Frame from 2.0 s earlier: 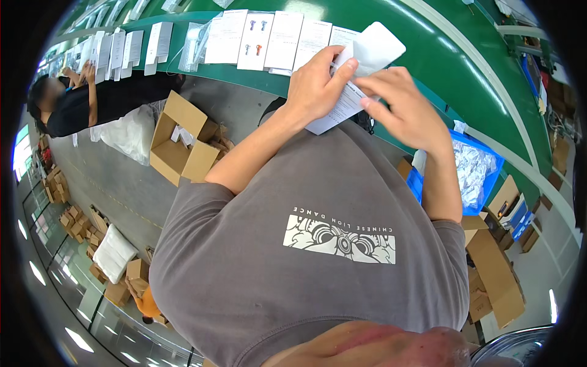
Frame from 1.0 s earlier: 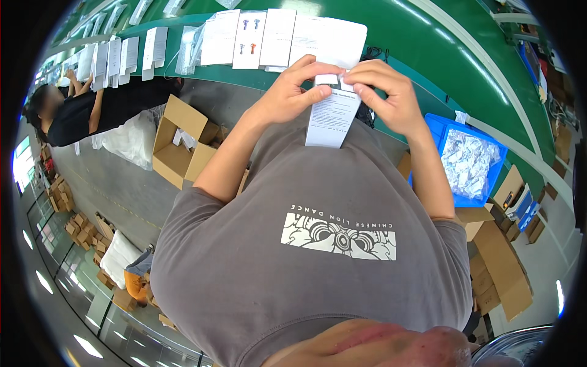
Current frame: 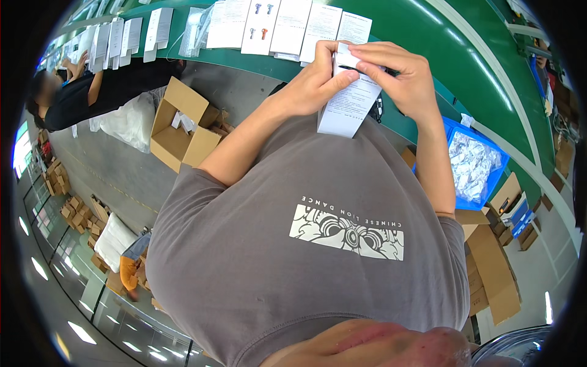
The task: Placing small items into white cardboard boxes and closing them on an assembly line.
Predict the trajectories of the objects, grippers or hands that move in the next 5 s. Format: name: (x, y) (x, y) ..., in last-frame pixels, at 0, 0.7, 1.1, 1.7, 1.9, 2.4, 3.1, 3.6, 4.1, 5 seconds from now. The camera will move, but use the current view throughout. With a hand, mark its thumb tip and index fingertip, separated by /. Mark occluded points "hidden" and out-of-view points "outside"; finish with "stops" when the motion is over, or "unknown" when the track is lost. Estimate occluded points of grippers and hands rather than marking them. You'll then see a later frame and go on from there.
white product box: (349, 99) (354, 99) (318, 86) (208, 20) stops
white product box: (159, 30) (159, 30) (159, 30) (159, 30) (159, 30) (160, 29) (133, 21) (172, 52) (190, 31) (312, 60)
bubble-wrapped handheld fan: hidden hidden hidden outside outside outside outside outside outside (332, 33)
left hand: (355, 78)/(349, 52) (357, 80)/(358, 55) (334, 93)/(325, 52) (220, 1)/outside (225, 4)/outside (169, 33)/(151, 35) (99, 50)/(122, 24) (133, 56)/(157, 38) (189, 4)/outside (309, 10)/(320, 8)
right hand: (366, 64)/(358, 51) (380, 79)/(366, 64) (348, 84)/(331, 59) (396, 33)/(391, 36) (385, 34)/(381, 40) (394, 20)/(405, 17) (174, 38)/(170, 1) outside outside (330, 60)/(319, 44)

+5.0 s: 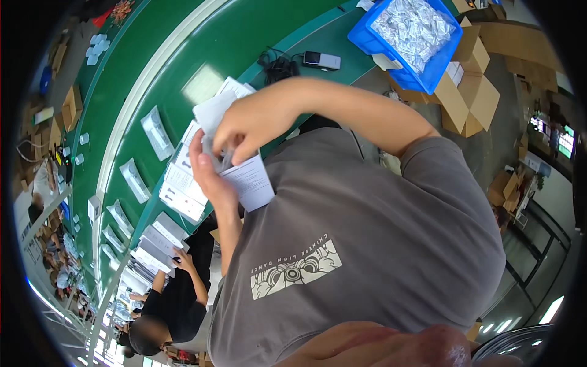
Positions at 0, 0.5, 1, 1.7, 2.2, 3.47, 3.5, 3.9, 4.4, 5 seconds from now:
white product box: (240, 172) (276, 138) (283, 146) (272, 166) (266, 180) (246, 196) (246, 196) (246, 191) (244, 188) (241, 188)
bubble-wrapped handheld fan: (220, 154) (267, 125) (257, 131) (243, 139) hidden hidden hidden hidden hidden hidden
small bagged cable: hidden hidden (422, 34) outside (239, 142) hidden hidden hidden hidden hidden
left hand: (197, 154)/(200, 133) (227, 133)/(224, 116) (236, 121)/(233, 109) (219, 154)/(221, 132) (217, 157)/(215, 140) (225, 184)/(219, 172) (226, 183)/(220, 171) (239, 181)/(225, 171) (237, 168)/(214, 171) (235, 172)/(213, 162)
right hand: (244, 162)/(228, 160) (396, 36)/(401, 36) (418, 40)/(417, 33) outside (253, 153)/(243, 146) (234, 171)/(224, 176) (232, 169)/(223, 174) (183, 133)/(178, 133) (213, 175)/(205, 176) (224, 171)/(214, 176)

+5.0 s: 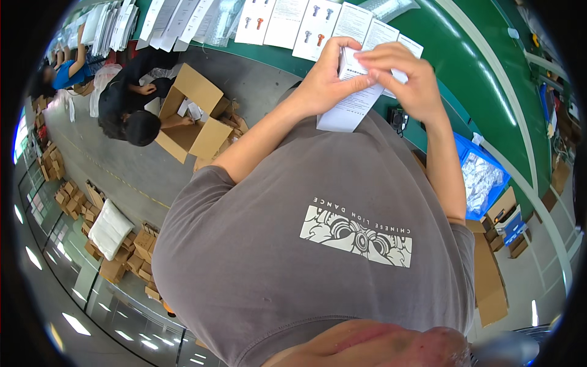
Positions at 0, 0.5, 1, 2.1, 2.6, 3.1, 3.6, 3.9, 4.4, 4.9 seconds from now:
white product box: (351, 94) (271, 58) (332, 36) (408, 65) stops
white product box: (180, 21) (180, 21) (180, 21) (182, 17) (166, 17) (280, 66) (298, 86) (315, 102) (304, 107) (309, 86)
bubble-wrapped handheld fan: (390, 8) (390, 8) (390, 8) (447, 41) (471, 9) (346, 59) (459, 53) (390, 76) (313, 93) (284, 63)
left hand: (375, 86)/(359, 50) (276, 54)/(252, 18) (363, 23)/outside (208, 13)/(201, 11) outside (210, 69)/(235, 36) (291, 31)/(321, 21) (325, 47)/(362, 39) (288, 45)/(321, 39) (260, 43)/(318, 42)
right hand: (374, 73)/(363, 61) (378, 43)/(368, 18) (441, 72)/(439, 68) (449, 32)/(451, 36) (469, 32)/(477, 22) (342, 88)/(338, 55) (466, 96)/(479, 32) (418, 88)/(393, 55) (316, 85)/(312, 79) (477, 161)/(480, 166)

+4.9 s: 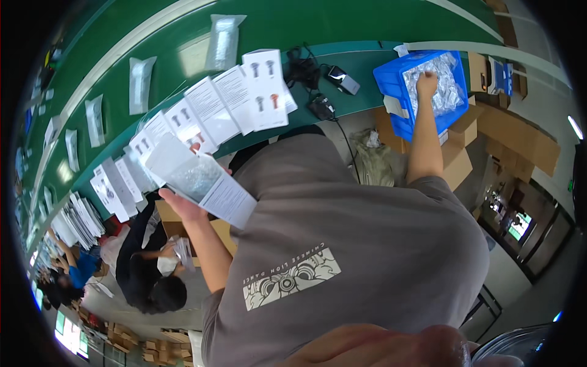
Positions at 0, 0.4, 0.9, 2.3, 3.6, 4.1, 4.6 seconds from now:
white product box: (214, 190) (243, 174) (249, 166) (253, 193) (236, 184) (236, 174) (240, 172)
bubble-wrapped handheld fan: (195, 176) (211, 177) (209, 155) (227, 166) hidden hidden hidden
left hand: (162, 199)/(193, 149) (184, 171)/(212, 138) (183, 148)/(204, 121) (225, 157)/(210, 131) (246, 157)/(231, 138) (241, 151)/(209, 130) (251, 149)/(220, 131)
right hand: (419, 69)/(427, 70) (398, 92)/(407, 86) (409, 102)/(413, 100) (277, 161)/(261, 153) (233, 124)/(220, 124) (243, 138)/(229, 135) (255, 135)/(241, 140)

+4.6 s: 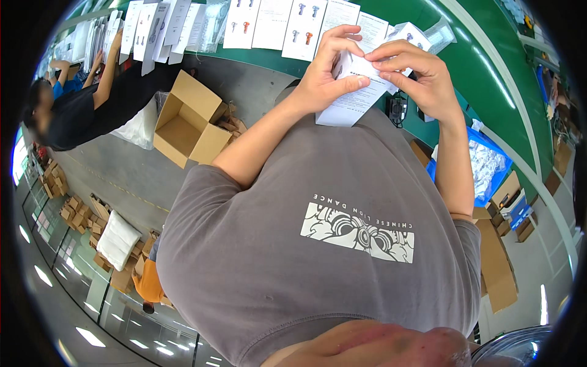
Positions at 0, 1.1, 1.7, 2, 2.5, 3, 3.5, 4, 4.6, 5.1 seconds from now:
white product box: (351, 91) (365, 46) (372, 46) stops
white product box: (150, 31) (150, 31) (150, 31) (150, 31) (150, 31) (150, 31) (150, 31) (150, 31) (169, 27) (138, 28)
bubble-wrapped handheld fan: (438, 36) (438, 36) (446, 44) (405, 1) outside outside outside outside (470, 2) outside
bubble-wrapped handheld fan: outside outside outside outside outside outside (224, 11) (213, 19) stops
bubble-wrapped handheld fan: outside outside outside outside outside outside (214, 21) (200, 23) stops
left hand: (368, 83)/(360, 47) (372, 18)/(357, 5) (205, 22)/(209, 24) outside outside outside (232, 12)/(224, 7) (176, 23)/(173, 18) (165, 42)/(146, 42) (139, 55)/(134, 56)
right hand: (387, 78)/(377, 69) (417, 54)/(415, 36) (439, 41)/(443, 47) (400, 1)/(403, 6) outside outside outside outside (469, 2)/(461, 3) (468, 2)/outside

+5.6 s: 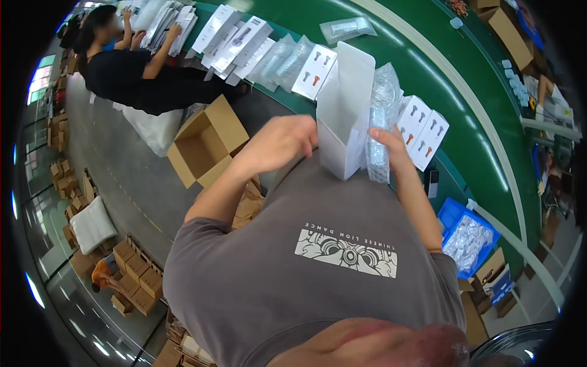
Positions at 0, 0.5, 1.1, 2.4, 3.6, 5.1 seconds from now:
white product box: (344, 124) (359, 157) (371, 154) (431, 209) (432, 224) (431, 228)
bubble-wrapped handheld fan: (382, 119) (434, 99) (417, 137) (445, 199) hidden hidden
small bagged cable: hidden hidden hidden (443, 234) (460, 215) hidden
left hand: (321, 130)/(325, 127) (362, 107)/(363, 97) (383, 110)/(384, 107) (453, 184)/(451, 174) (453, 194)/(444, 178) (432, 224)/(441, 213)
right hand: (364, 134)/(358, 114) (451, 126)/(457, 87) (420, 127)/(423, 120) (442, 225)/(447, 224) (466, 216)/(466, 213) (465, 194)/(465, 184)

